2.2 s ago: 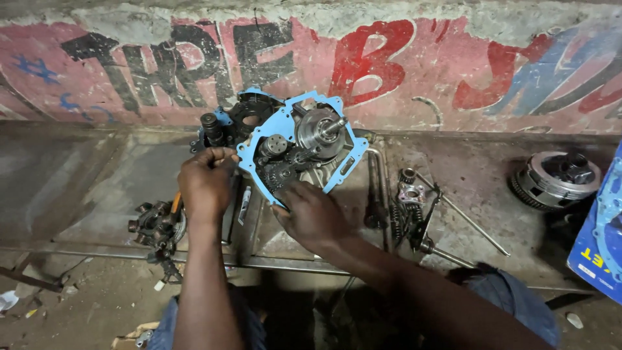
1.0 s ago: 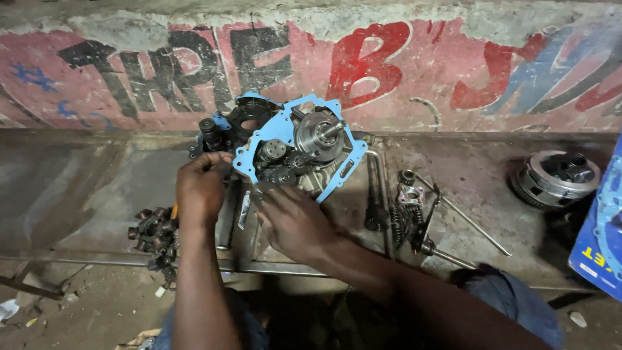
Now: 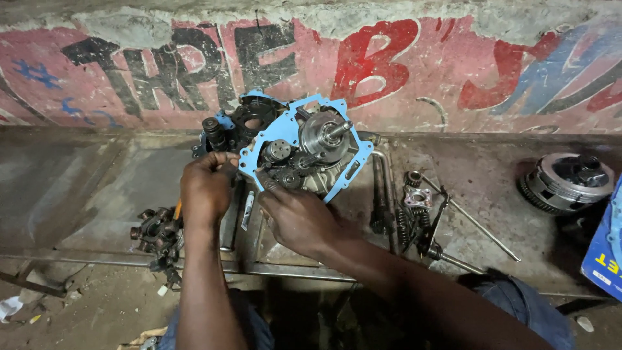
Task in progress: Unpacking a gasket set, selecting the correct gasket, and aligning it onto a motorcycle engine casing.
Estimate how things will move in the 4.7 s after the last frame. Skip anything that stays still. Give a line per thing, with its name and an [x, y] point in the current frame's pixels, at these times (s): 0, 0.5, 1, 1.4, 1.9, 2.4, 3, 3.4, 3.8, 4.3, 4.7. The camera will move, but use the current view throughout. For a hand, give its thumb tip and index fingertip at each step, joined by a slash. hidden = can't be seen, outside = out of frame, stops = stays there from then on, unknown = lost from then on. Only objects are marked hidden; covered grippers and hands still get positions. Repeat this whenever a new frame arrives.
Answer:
left hand: [233, 162]/[238, 159] [235, 162]/[238, 160] [255, 145]/[245, 145] [260, 149]/[252, 147] [271, 124]/[275, 118] [277, 117]/[286, 117] [289, 117]/[289, 116] [287, 110]/[289, 108] [295, 113]/[294, 114] [298, 117]/[297, 119] [299, 115]/[299, 116]
right hand: [273, 220]/[262, 203] [271, 210]/[260, 202] [287, 127]/[282, 126] [287, 128]/[292, 120] [306, 98]/[302, 93] [302, 102]/[300, 100] [302, 104]/[301, 100] [302, 105]/[302, 102] [300, 106]/[302, 101] stops

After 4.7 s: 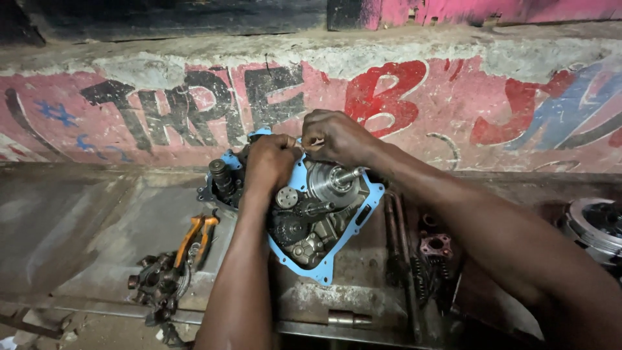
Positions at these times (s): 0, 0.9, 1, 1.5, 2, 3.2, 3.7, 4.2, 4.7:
left hand: [305, 159]/[306, 159] [302, 155]/[302, 157] [302, 156]/[302, 157] [303, 157]/[302, 160] [303, 160]/[303, 160] [291, 161]/[295, 158] [283, 161]/[291, 159] stops
right hand: [304, 151]/[310, 147] [305, 152]/[308, 144] [303, 152]/[310, 146] [302, 153]/[313, 152] [309, 148]/[312, 147] [300, 147]/[298, 145] [298, 159]/[296, 153] stops

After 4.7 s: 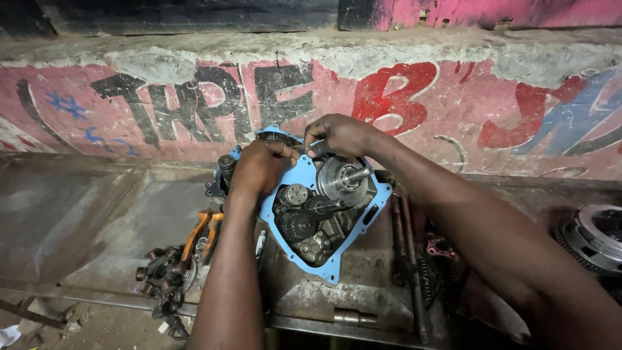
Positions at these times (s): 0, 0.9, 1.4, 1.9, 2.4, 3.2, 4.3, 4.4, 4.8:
left hand: [293, 162]/[298, 159] [280, 180]/[282, 174] [279, 183]/[282, 175] [263, 201]/[259, 188] [260, 217]/[259, 195] [262, 214]/[260, 193] [263, 213]/[260, 194] [264, 214]/[259, 193] [254, 211]/[258, 195]
right hand: [306, 158]/[309, 154] [305, 161]/[302, 155] [306, 167]/[304, 156] [289, 174]/[283, 166] [287, 183]/[281, 177] [286, 183]/[280, 177] [275, 187]/[277, 180] [275, 187]/[277, 180] [265, 198]/[272, 185]

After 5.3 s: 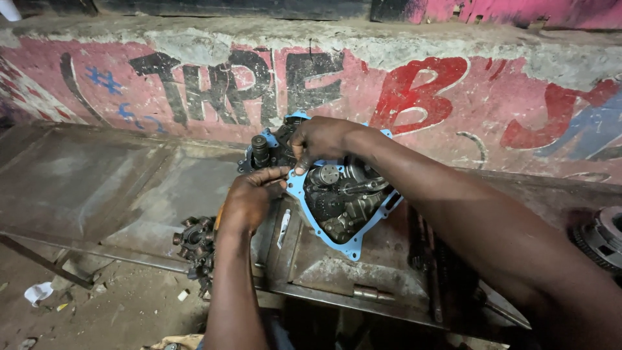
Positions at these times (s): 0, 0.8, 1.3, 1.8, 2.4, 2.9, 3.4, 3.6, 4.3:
left hand: [289, 189]/[292, 175] [295, 189]/[288, 175] [294, 186]/[285, 173] [293, 188]/[285, 175] [314, 205]/[281, 176] [331, 242]/[305, 232] [329, 245]/[298, 223] [337, 238]/[325, 220] [376, 221]/[375, 215]
right hand: [298, 172]/[304, 160] [299, 147]/[298, 142] [320, 241]/[319, 229] [319, 241]/[321, 248] [374, 230]/[372, 225] [348, 248]/[353, 246] [356, 243]/[356, 237] [406, 215]/[402, 219] [388, 206]/[394, 205]

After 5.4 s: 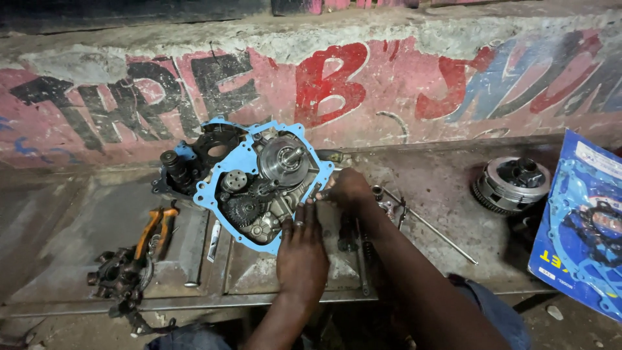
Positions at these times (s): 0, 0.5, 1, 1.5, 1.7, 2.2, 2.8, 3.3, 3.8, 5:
left hand: [322, 249]/[317, 214] [323, 249]/[318, 212] [320, 244]/[318, 211] [335, 214]/[338, 183] [333, 215]/[337, 185] [334, 211]/[336, 179] [332, 215]/[335, 181] [329, 215]/[334, 177] [334, 209]/[339, 175] [269, 119]/[271, 120]
right hand: [318, 199]/[333, 196] [339, 166]/[333, 166] [339, 169]/[333, 167] [333, 165]/[333, 166] [334, 165]/[334, 167] [311, 138]/[314, 144] [298, 134]/[304, 138] [301, 131]/[313, 141] [299, 123]/[304, 127] [279, 130]/[277, 124]

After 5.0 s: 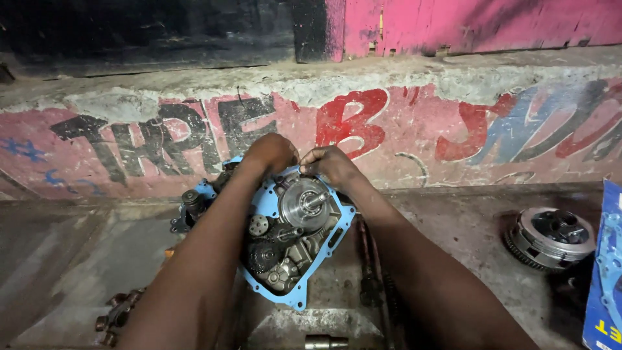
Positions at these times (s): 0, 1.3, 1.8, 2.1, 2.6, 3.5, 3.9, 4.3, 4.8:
small blue gasket strip: [289, 171] [286, 172] [246, 189] [218, 201] [204, 276] hidden hidden hidden hidden
left hand: [292, 161]/[293, 162] [297, 166]/[291, 166] [252, 149]/[248, 152] [208, 199]/[213, 203] [227, 196]/[225, 198] [294, 168]/[296, 171] [298, 165]/[297, 167] [303, 169]/[304, 171] [301, 168]/[303, 172]
right hand: [301, 172]/[299, 165] [298, 171]/[296, 163] [301, 169]/[297, 164] [302, 170]/[297, 163] [303, 172]/[298, 166] [307, 167]/[305, 162] [321, 157]/[316, 158] [320, 169]/[318, 162] [323, 170]/[320, 164]

